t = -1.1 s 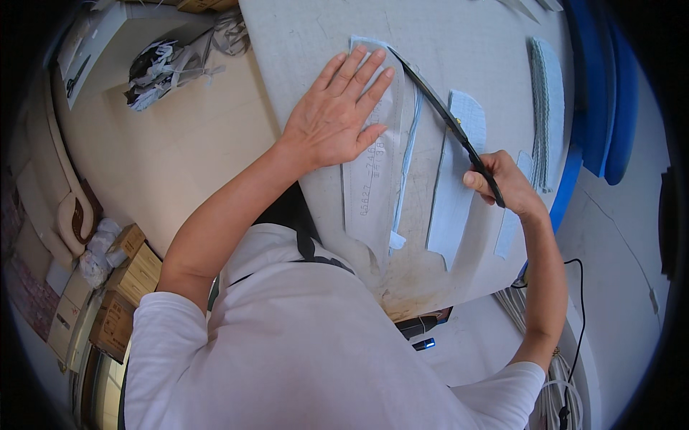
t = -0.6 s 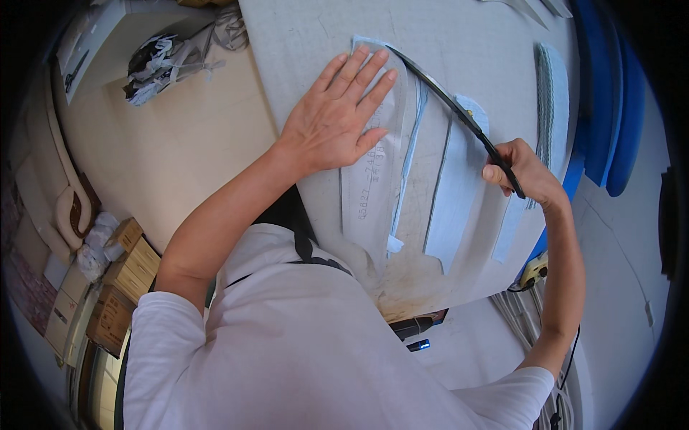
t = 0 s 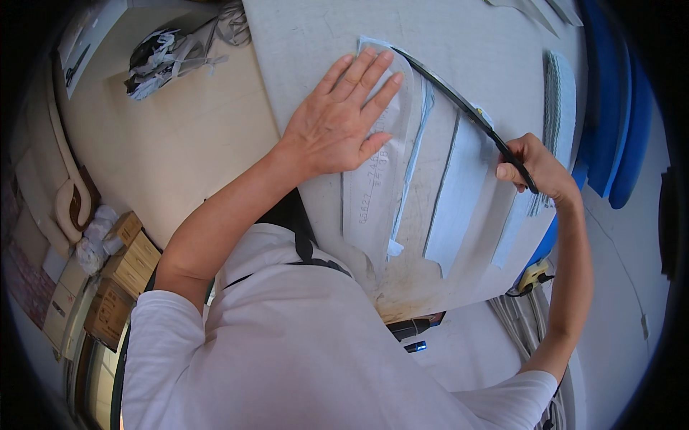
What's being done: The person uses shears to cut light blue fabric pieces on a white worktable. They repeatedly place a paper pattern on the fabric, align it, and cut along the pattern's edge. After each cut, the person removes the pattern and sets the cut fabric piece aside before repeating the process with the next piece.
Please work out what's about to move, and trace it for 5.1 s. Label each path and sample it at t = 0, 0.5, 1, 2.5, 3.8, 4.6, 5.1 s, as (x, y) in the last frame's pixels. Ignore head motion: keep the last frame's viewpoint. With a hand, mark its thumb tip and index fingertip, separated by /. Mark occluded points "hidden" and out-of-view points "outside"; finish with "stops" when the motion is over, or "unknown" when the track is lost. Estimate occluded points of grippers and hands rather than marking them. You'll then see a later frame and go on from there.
black tailor's shears: (479, 119) (482, 110) (483, 105) (474, 77) (486, 66) (430, 258) (429, 275)
long light blue fabric trimmings: (413, 159) (413, 159) (413, 159) (413, 159) (413, 159) (403, 124) (165, 186)
left hand: (385, 135)/(398, 78) (388, 134)/(398, 77) (384, 136)/(399, 79) (386, 139)/(400, 79) (382, 134)/(396, 75) (420, 33)/(419, 31) (24, 219)/(38, 174)
right hand: (496, 175)/(508, 175) (502, 169)/(516, 163) (500, 162)/(520, 159) (506, 143)/(524, 125) (502, 134)/(522, 132) (386, 282)/(375, 294) (392, 264)/(378, 275)

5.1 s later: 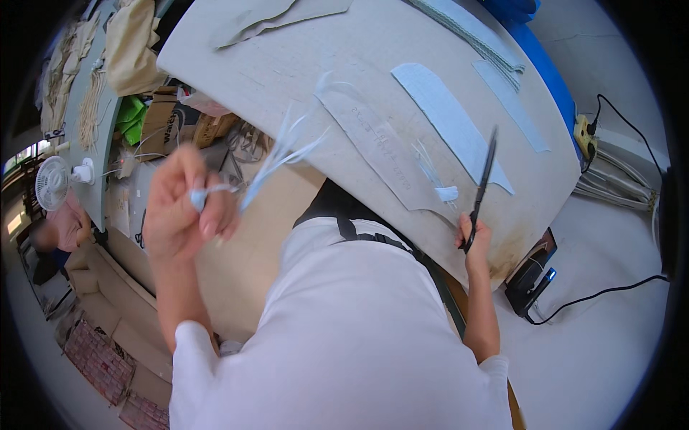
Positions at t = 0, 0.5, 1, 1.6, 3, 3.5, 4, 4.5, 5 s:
black tailor's shears: (481, 190) (515, 209) stops
paper pattern with handwriting: (377, 145) (377, 145) (375, 144) (375, 146) (522, 151) stops
curved light blue fabric piece: hidden hidden hidden hidden (383, 150) (383, 153) (418, 105) (436, 58) (443, 56)
short light blue fabric slivers: (426, 163) (426, 163) (426, 163) (426, 163) (426, 163) (426, 163) (426, 163) (426, 163) (432, 183)
left hand: (196, 195)/(200, 186) (281, 193)/(277, 189) (318, 91)/(312, 88) (310, 101)/(305, 96) (334, 99)/(322, 91) (340, 107)/(332, 96) (366, 36)/(364, 30) (382, 10)/(376, 4) (333, 53)/(334, 43)
right hand: (464, 214)/(463, 232) (492, 222)/(498, 232) (438, 207)/(452, 202) (436, 205)/(446, 208) (529, 212)/(532, 215) (371, 140)/(381, 119) (459, 175)/(455, 171) (485, 101)/(491, 108) (431, 214)/(437, 214)

